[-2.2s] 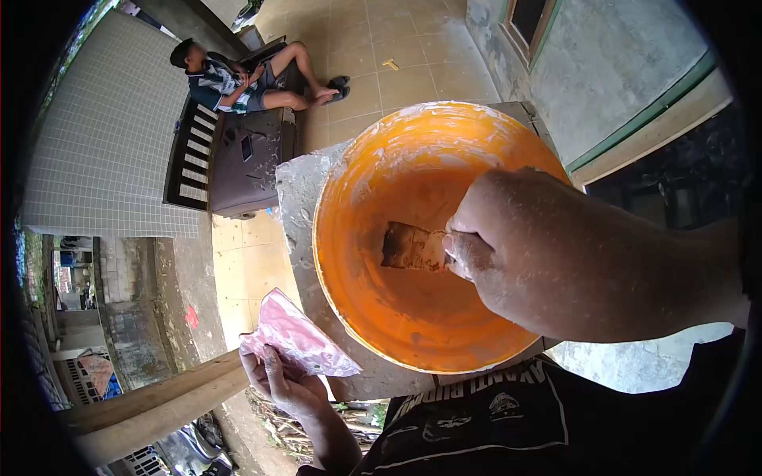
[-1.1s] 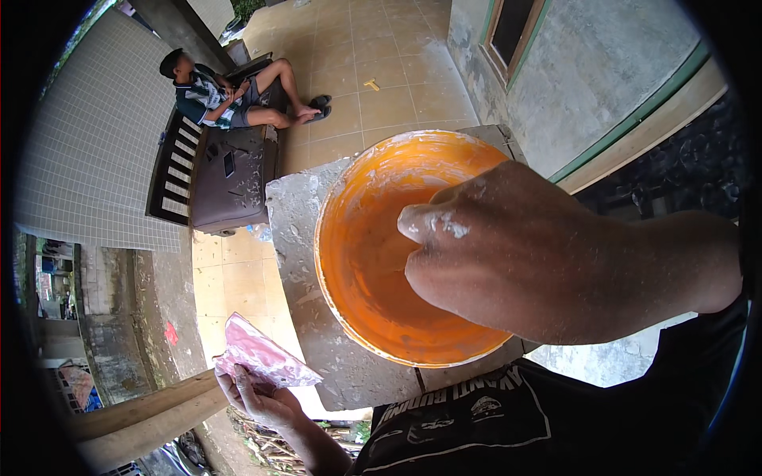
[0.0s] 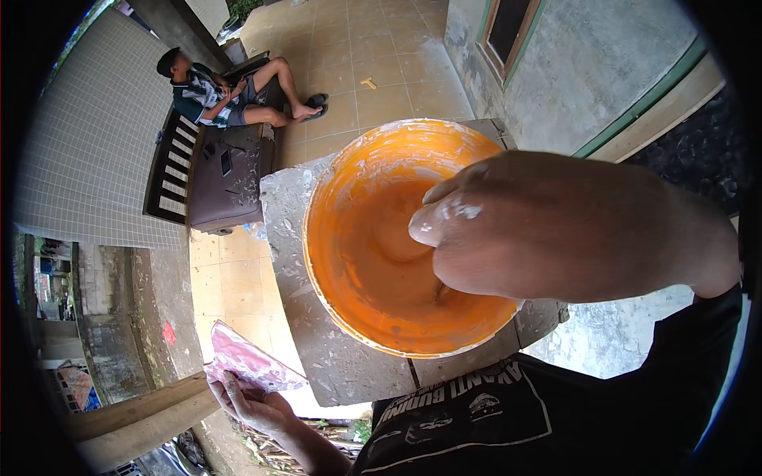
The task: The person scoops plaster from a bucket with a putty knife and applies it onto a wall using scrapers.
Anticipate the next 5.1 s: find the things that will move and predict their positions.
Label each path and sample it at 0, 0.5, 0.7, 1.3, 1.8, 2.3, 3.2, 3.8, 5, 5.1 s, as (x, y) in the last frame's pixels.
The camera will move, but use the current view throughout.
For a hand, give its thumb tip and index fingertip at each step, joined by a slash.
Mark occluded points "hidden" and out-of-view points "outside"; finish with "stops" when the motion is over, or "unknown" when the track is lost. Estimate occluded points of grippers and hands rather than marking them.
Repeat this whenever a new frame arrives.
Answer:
metal putty knife: (439, 289) (435, 296) (433, 298) (427, 305) (441, 296) (468, 270) (518, 217) (528, 227) (524, 334) (511, 373)
red plastic scraper: (248, 362) (247, 360) (247, 359) (243, 362) (239, 361) (239, 367) (237, 370) (236, 379) (363, 410) (398, 408)
left hand: (225, 382)/(211, 367) (226, 380)/(210, 367) (228, 378)/(209, 364) (224, 384)/(217, 368) (219, 383)/(210, 369) (220, 388)/(211, 374) (215, 393)/(203, 377) (216, 395)/(205, 376) (337, 420)/(333, 404) (368, 412)/(366, 396)
right hand: (467, 263)/(462, 249) (495, 277)/(499, 265) (461, 254)/(466, 245) (471, 297)/(481, 287) (495, 280)/(507, 275) (449, 219)/(452, 208) (568, 223)/(580, 193) (561, 266)/(588, 230) (545, 338)/(524, 362) (531, 382)/(506, 398)

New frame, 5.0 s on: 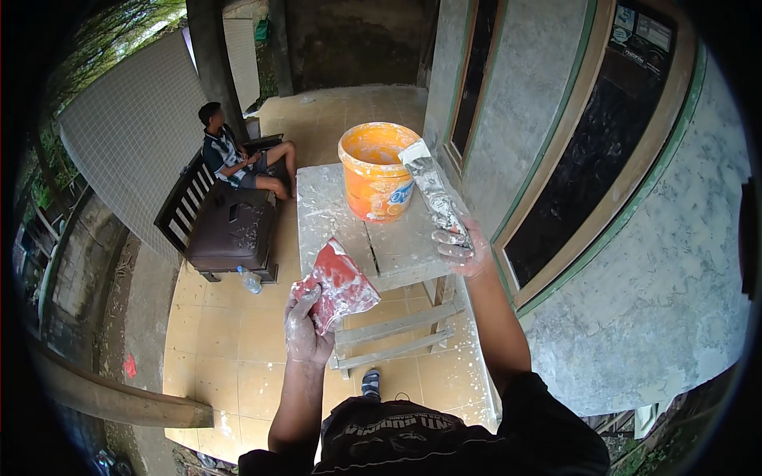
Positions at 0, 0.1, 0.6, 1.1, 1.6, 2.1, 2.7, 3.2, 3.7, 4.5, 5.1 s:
metal putty knife: (438, 202) (439, 232) (483, 365) (522, 389) (536, 430) (544, 431) (518, 444) (518, 445) (531, 431) (540, 436) (520, 446)
red plastic scraper: (337, 284) (364, 286) (422, 341) (475, 374) (519, 396) (494, 394) (515, 398) (515, 408) (502, 422) (507, 428) (514, 411)
left hand: (314, 291)/(314, 276) (340, 283)/(341, 270) (415, 334)/(425, 320) (471, 366)/(479, 352) (507, 402)/(517, 393) (482, 398)/(491, 388) (503, 403)/(512, 391) (504, 415)/(511, 405) (496, 421)/(500, 411) (498, 431)/(506, 423) (506, 415)/(513, 405)
right hand: (457, 213)/(448, 228) (460, 248)/(446, 264) (496, 369)/(494, 369) (531, 407)/(536, 401) (542, 443)/(530, 446) (537, 452)/(531, 449) (525, 457)/(512, 464) (523, 457)/(510, 461) (535, 446)/(521, 448) (540, 453)/(530, 453) (524, 460)/(511, 464)

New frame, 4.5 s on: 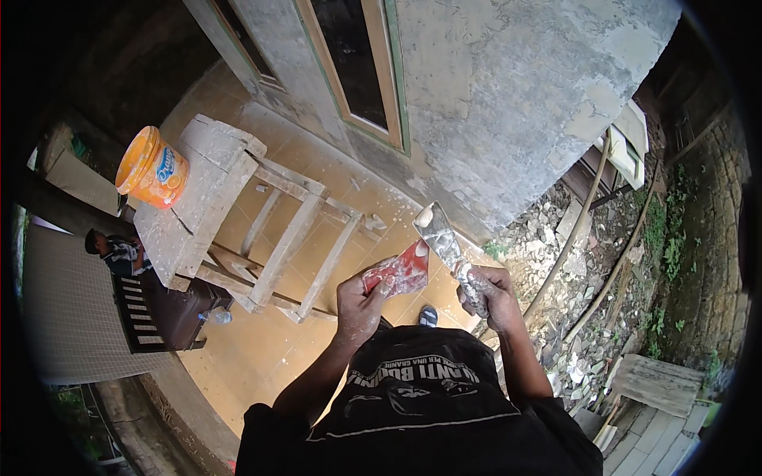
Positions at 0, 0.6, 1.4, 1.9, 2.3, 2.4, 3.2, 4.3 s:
metal putty knife: (454, 257) (442, 280) (458, 271) (444, 207) (442, 193) (431, 211) (413, 177) (518, 236)
red plastic scraper: (401, 271) (384, 251) (405, 243) (395, 224) (361, 184) (357, 169) (354, 187) (430, 231)
left hand: (391, 281)/(395, 267) (376, 260)/(378, 244) (395, 256)/(398, 237) (380, 225)/(382, 213) (345, 181)/(351, 173) (343, 174)/(348, 165) (339, 187)/(346, 179) (420, 240)/(420, 235)
right hand: (472, 275)/(458, 282) (461, 295)/(452, 306) (474, 289)/(465, 293) (459, 233)/(448, 237) (454, 218)/(456, 207) (443, 232)/(441, 230) (425, 201)/(428, 186) (527, 236)/(525, 244)

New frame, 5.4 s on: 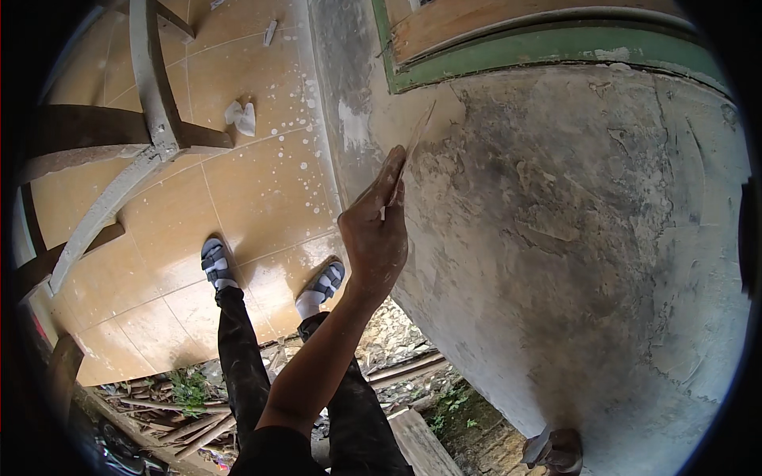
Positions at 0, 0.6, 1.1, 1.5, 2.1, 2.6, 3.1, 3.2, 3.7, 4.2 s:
metal putty knife: (538, 447) (539, 449) (538, 449) (535, 449) (508, 421) (422, 290) (415, 316) (408, 305) (449, 347) (462, 307)
red plastic scraper: (405, 162) (454, 116) (403, 148) (475, 118) (405, 177) (333, 314) (318, 339) (311, 350) (353, 321) (388, 348)
left hand: (398, 185)/(394, 156) (448, 151)/(467, 113) (393, 172)/(396, 152) (464, 161)/(467, 118) (402, 228)/(388, 187) (311, 329)/(306, 287) (280, 364)/(279, 308) (272, 375)/(276, 313) (314, 348)/(316, 299) (347, 365)/(351, 320)
right hand: (540, 463)/(527, 461) (544, 458)/(534, 443) (544, 457)/(531, 439) (548, 458)/(533, 436) (523, 429)/(508, 436) (453, 342)/(432, 340) (434, 353)/(448, 342) (429, 337)/(445, 330) (486, 369)/(457, 378) (465, 339)/(482, 332)

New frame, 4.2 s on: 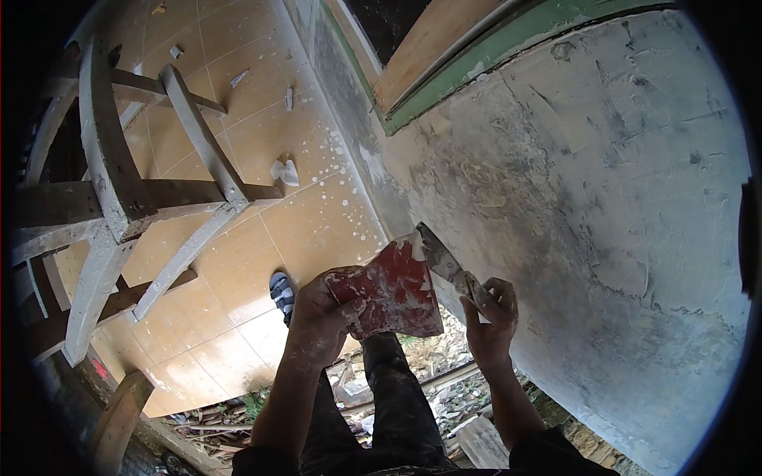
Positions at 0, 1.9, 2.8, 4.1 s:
metal putty knife: (457, 275) (523, 371) (522, 377) (478, 326)
red plastic scraper: (388, 290) (454, 179) (466, 179) (413, 191)
left hand: (364, 302)/(365, 275) (455, 207)/(459, 181) (470, 210)/(471, 182) (407, 203)/(408, 186)
right hand: (466, 301)/(475, 291) (534, 379)/(539, 366) (536, 378)/(539, 376) (487, 344)/(479, 340)

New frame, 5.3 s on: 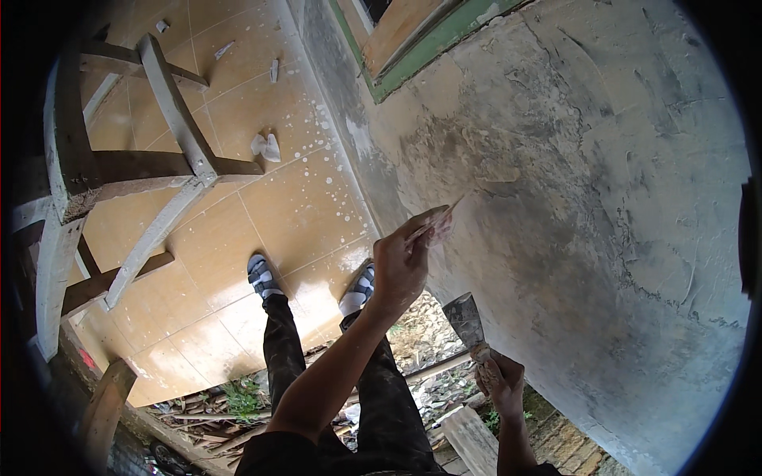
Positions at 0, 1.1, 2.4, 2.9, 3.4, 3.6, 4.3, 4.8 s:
metal putty knife: (475, 343) (418, 276) (503, 265) (499, 267) (508, 268) (509, 271) (507, 273) (505, 278)
red plastic scraper: (436, 224) (345, 295) (416, 120) (414, 118) (430, 141) (410, 143) (438, 157) (441, 180)
left hand: (422, 230)/(425, 207) (332, 303)/(327, 276) (421, 145)/(415, 119) (421, 149)/(415, 113) (433, 178)/(426, 135) (416, 168)/(406, 128) (436, 190)/(437, 147) (438, 208)/(440, 170)
right hand: (490, 357)/(479, 362) (432, 312)/(432, 305) (512, 297)/(510, 283) (509, 297)/(506, 288) (517, 300)/(510, 289) (516, 302)/(510, 290) (519, 303)/(509, 294) (519, 305)/(506, 295)

